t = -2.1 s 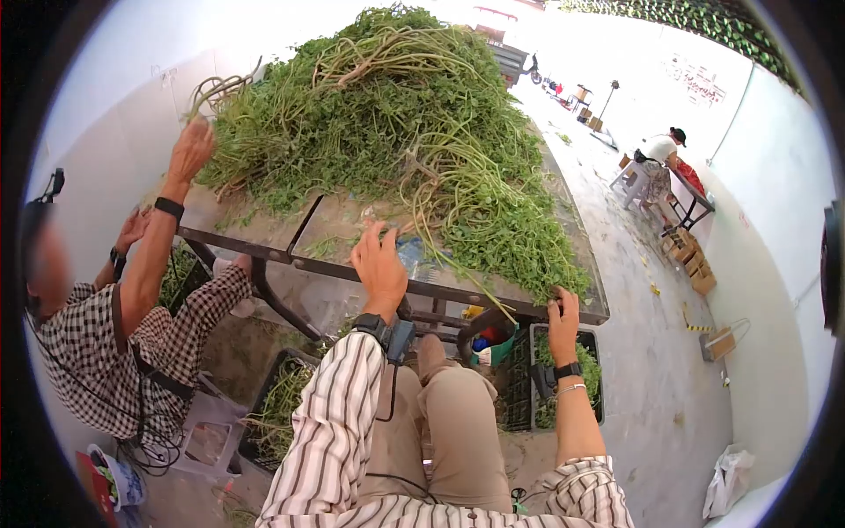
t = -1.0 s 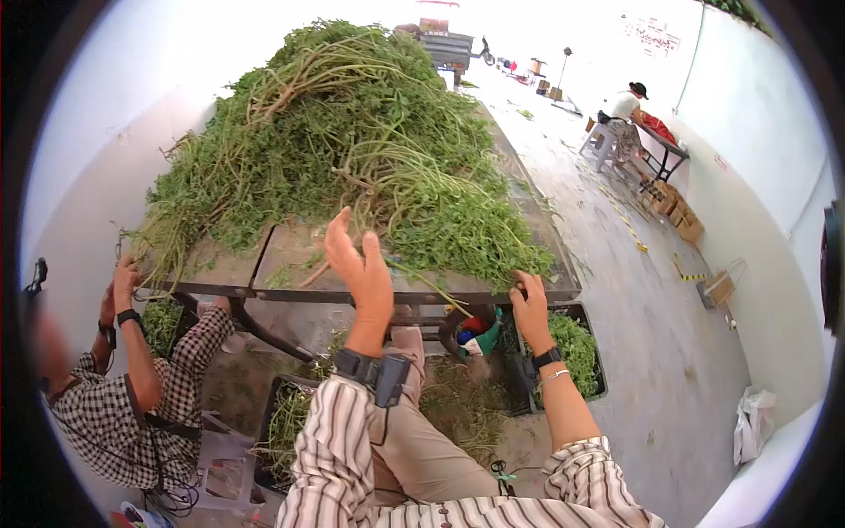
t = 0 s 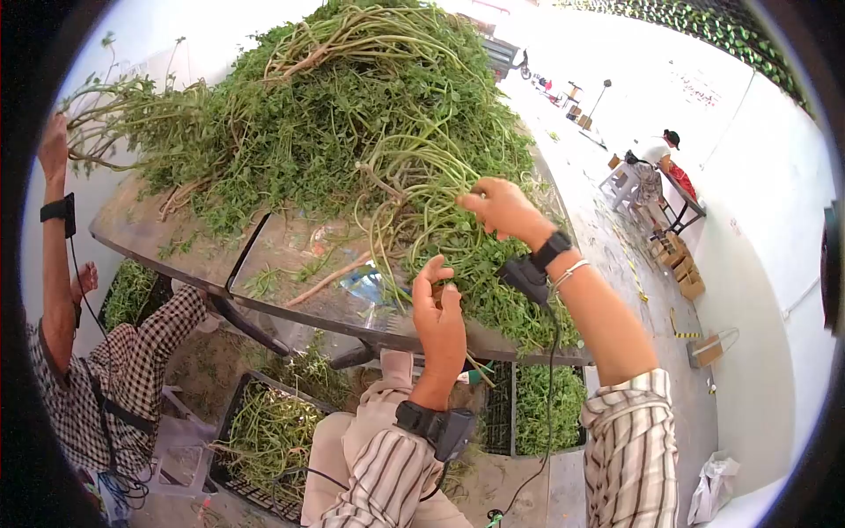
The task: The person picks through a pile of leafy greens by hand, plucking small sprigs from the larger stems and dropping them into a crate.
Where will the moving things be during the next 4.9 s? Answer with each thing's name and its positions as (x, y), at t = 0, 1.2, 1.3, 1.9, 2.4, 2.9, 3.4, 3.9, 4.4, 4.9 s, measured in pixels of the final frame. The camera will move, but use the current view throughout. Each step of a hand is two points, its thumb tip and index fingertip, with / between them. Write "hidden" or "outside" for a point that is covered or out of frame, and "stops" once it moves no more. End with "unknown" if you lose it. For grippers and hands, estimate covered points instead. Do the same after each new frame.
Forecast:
left hand: (450, 287)/(439, 258) (448, 287)/(433, 262) (448, 288)/(432, 261) (456, 291)/(446, 263) (447, 287)/(436, 260) (451, 290)/(445, 265) (448, 290)/(436, 263) (437, 290)/(429, 264) (471, 298)/(472, 271) (485, 311)/(499, 294)
right hand: (464, 205)/(476, 209) (505, 192)/(499, 181) (492, 191)/(481, 182) (474, 206)/(465, 209) (476, 220)/(471, 219) (483, 213)/(473, 212) (483, 243)/(470, 245) (515, 257)/(509, 252) (518, 256)/(514, 254) (507, 244)/(513, 248)

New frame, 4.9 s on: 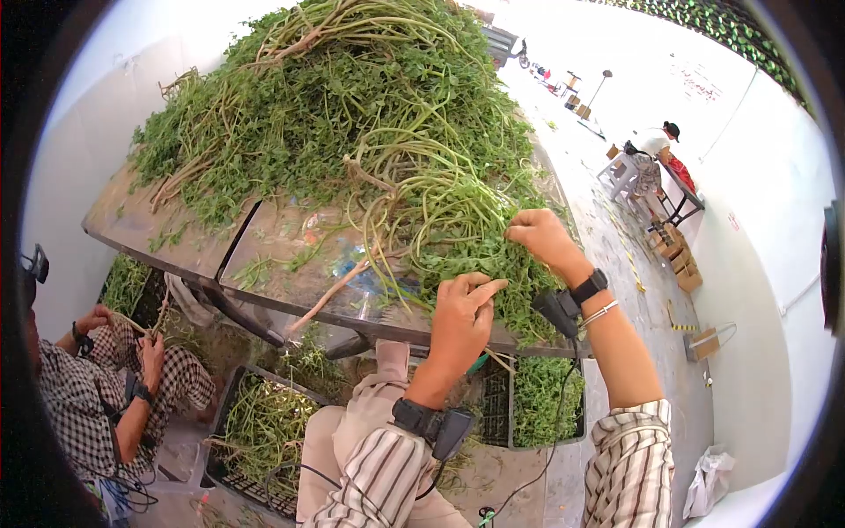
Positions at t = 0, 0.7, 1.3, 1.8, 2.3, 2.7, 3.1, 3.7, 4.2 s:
left hand: (486, 302)/(500, 284) (487, 302)/(500, 289) (458, 283)/(464, 263) (478, 272)/(483, 261) (470, 265)/(472, 259) (454, 259)/(458, 252) (485, 314)/(482, 285) (440, 308)/(454, 282) (432, 299)/(428, 252)
right hand: (508, 232)/(513, 236) (482, 238)/(506, 246) (533, 233)/(534, 245) (500, 266)/(506, 279) (479, 274)/(480, 288) (520, 243)/(514, 255) (514, 293)/(523, 291) (490, 242)/(502, 245) (516, 271)/(506, 255)

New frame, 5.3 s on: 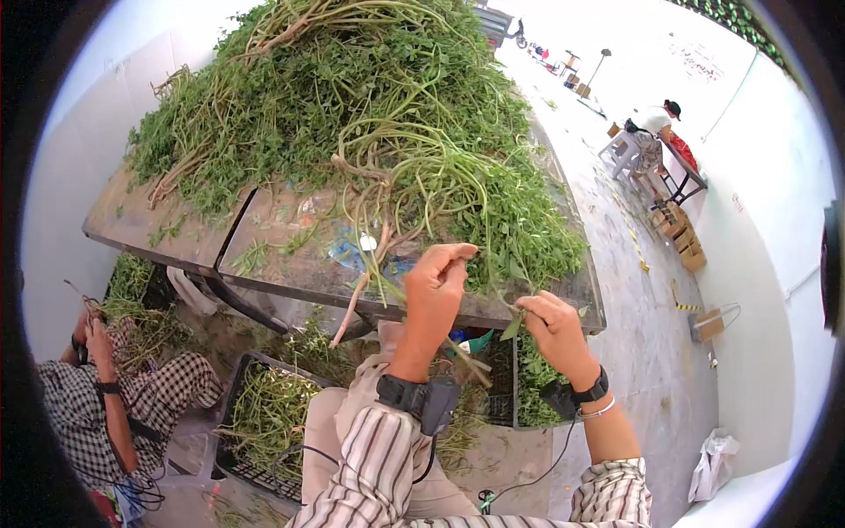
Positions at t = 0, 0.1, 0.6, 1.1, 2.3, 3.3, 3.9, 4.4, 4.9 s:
thin sprig with broad leaves: (504, 306) (502, 314) (516, 349) (559, 409) hidden hidden hidden hidden hidden
left hand: (460, 263)/(468, 248) (470, 264)/(474, 249) (499, 280)/(496, 267) (551, 364)/(552, 361) (509, 371)/(511, 368) (583, 302)/(592, 308) (492, 256)/(496, 253) (489, 277)/(486, 261) (491, 277)/(489, 265)
right hand: (532, 318)/(524, 303) (528, 324)/(520, 311) (548, 367)/(541, 356) (585, 430)/(581, 422) (587, 407)/(594, 395) (575, 232)/(562, 233) (511, 181)/(510, 175) (528, 191)/(523, 189) (485, 171)/(491, 166)

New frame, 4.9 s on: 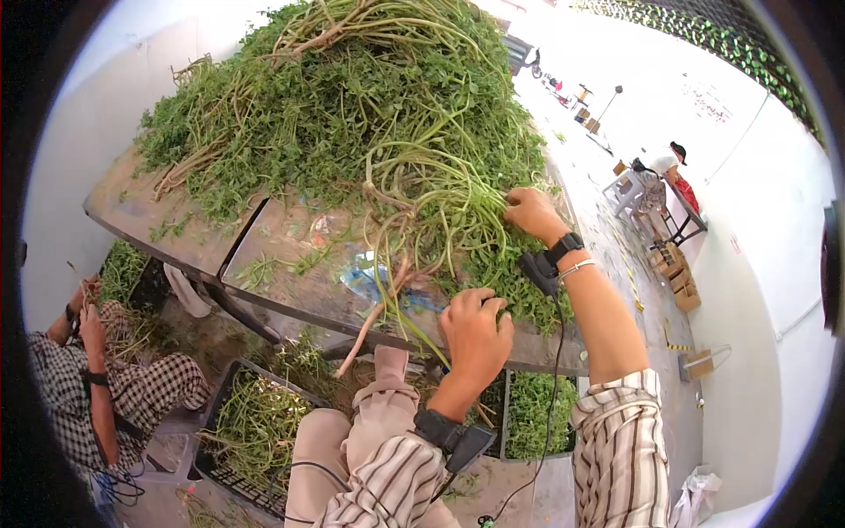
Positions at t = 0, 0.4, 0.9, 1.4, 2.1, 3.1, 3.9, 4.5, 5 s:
small bunch of leafy sprigs: hidden hidden hidden hidden hidden (495, 302) (488, 307) (474, 310) (484, 320)
left hand: (504, 318)/(502, 305) (503, 317)/(500, 304) (487, 301)/(492, 287) (480, 287)/(474, 264) (482, 290)/(486, 283) (493, 290)/(501, 288) (487, 292)/(498, 294) (476, 284)/(480, 288) (487, 282)/(492, 274)
right hand: (504, 208)/(510, 204) (528, 176)/(529, 173) (512, 206)/(517, 227) (499, 252)/(491, 262) (493, 246)/(489, 268) (497, 271)/(487, 270) (518, 230)/(507, 238) (521, 200)/(521, 202) (515, 274)/(513, 277)

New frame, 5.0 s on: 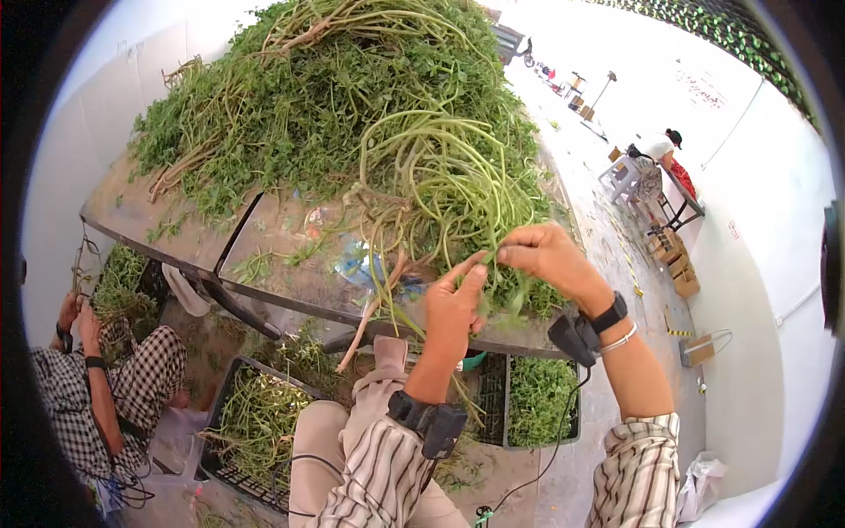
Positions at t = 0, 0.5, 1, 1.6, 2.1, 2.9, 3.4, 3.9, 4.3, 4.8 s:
small bunch of leafy sprigs: (478, 304) (486, 304) (483, 291) (471, 307) (464, 312) stops
left hand: (479, 265)/(484, 258) (490, 275)/(491, 280) (480, 284)/(489, 283) (451, 268)/(459, 275) (446, 272)/(453, 270) (468, 279)/(461, 257) (458, 276)/(444, 256) (462, 275)/(454, 260) stops
right hand: (507, 257)/(505, 260) (487, 261)/(487, 269) (471, 250)/(482, 270) (500, 203)/(512, 224) (504, 210)/(507, 218) (416, 216)/(423, 225) (531, 191)/(525, 200) (506, 213)/(510, 212) (522, 213)/(523, 216) (489, 235)/(509, 243)

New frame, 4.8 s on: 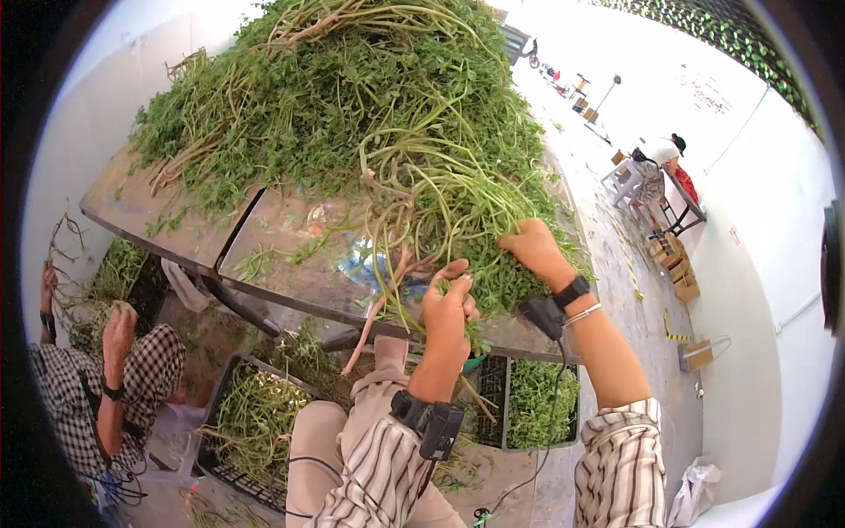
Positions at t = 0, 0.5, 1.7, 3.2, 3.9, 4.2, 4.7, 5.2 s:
small bunch of leafy sprigs: (469, 317) (479, 313) (477, 307) (485, 312) (481, 311) (478, 306) (497, 297) (540, 366)
left hand: (465, 276)/(463, 263) (494, 280)/(497, 280) (457, 272)/(467, 276) (491, 275)/(495, 274) (473, 277)/(479, 285) (455, 273)/(466, 282) (492, 290)/(501, 290) (547, 363)/(555, 361)
right hand: (496, 237)/(515, 245) (511, 254)/(526, 266) (508, 252)/(505, 247) (498, 287)/(503, 289) (483, 251)/(489, 262) (494, 238)/(500, 250) (500, 320)/(502, 284) (545, 382)/(559, 356)

